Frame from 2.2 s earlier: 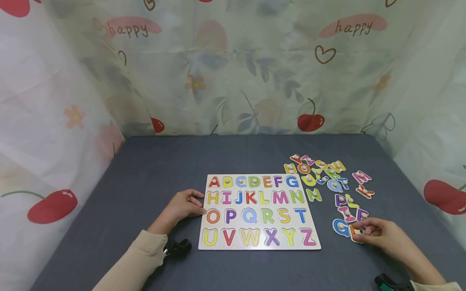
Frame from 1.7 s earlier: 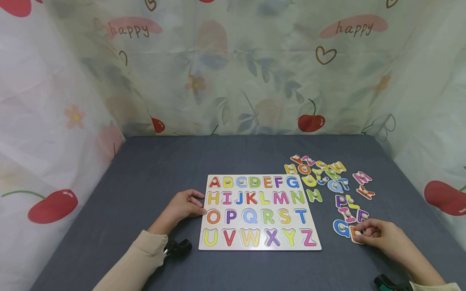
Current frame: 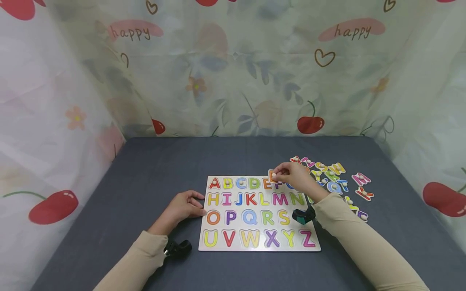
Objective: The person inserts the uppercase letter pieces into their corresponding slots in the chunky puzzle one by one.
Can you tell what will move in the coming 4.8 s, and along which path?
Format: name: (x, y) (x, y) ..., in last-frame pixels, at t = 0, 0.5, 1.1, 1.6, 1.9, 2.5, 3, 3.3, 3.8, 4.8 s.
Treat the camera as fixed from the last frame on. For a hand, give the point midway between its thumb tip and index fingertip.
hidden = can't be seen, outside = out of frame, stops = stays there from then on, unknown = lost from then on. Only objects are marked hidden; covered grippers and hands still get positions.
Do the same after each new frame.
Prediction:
orange letter E piece: (274, 175) (267, 182) stops
right hand: (272, 176) (266, 181) (265, 182) (265, 182) (270, 177) (307, 162) (330, 168) (344, 179) (355, 202) (356, 214)

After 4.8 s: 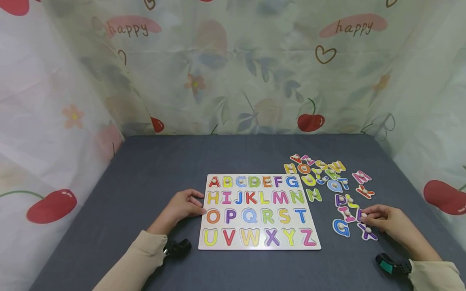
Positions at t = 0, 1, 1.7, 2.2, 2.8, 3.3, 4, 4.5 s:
purple letter F piece: (362, 215) (337, 173) (280, 174) (278, 180) stops
right hand: (356, 213) (332, 174) (280, 173) (276, 179) (277, 179) (276, 180) (276, 179) (306, 164)

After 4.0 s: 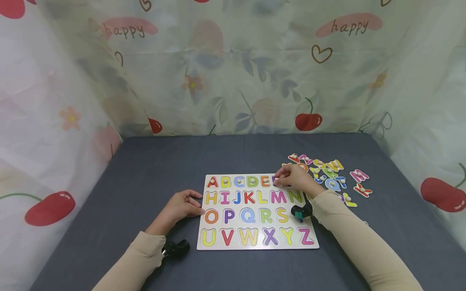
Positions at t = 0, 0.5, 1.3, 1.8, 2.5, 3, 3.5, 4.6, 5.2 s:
blue letter G piece: (339, 226) (339, 226) (339, 226) (339, 226) (338, 225) (338, 225) (327, 204) (289, 179) (289, 180)
right hand: (274, 179) (304, 164) (338, 194) (337, 216) (332, 223) (333, 223) (322, 203) (287, 176) (286, 178)

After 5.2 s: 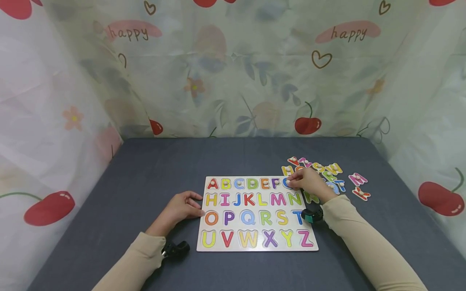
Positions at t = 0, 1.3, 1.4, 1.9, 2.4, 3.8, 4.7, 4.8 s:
yellow letter H piece: (288, 171) (288, 171) (288, 171) (288, 171) (288, 171) (284, 168) (224, 184) (219, 188)
right hand: (286, 181) (286, 179) (288, 177) (305, 164) (291, 161) (283, 167) (226, 183) (221, 187)

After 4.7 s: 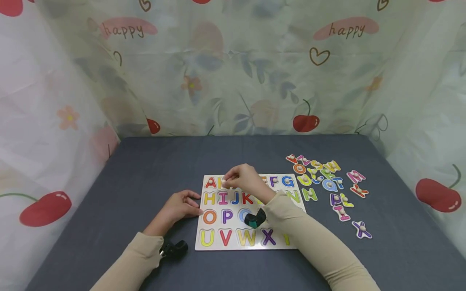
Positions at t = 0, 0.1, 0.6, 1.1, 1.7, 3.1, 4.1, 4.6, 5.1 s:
yellow letter H piece: (222, 183) (217, 187) (209, 198) stops
right hand: (224, 181) (219, 186) (210, 197) (210, 197) (210, 196) (317, 166) (342, 200) (336, 210) (334, 206)

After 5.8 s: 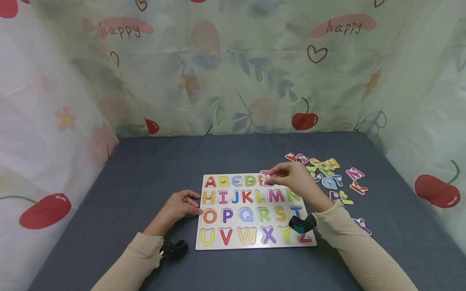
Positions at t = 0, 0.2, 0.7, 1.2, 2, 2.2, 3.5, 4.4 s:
pink letter I piece: (267, 177) (248, 181) (224, 195) stops
right hand: (265, 177) (247, 181) (225, 191) (222, 195) (225, 189) (241, 177) (327, 176) (314, 173)

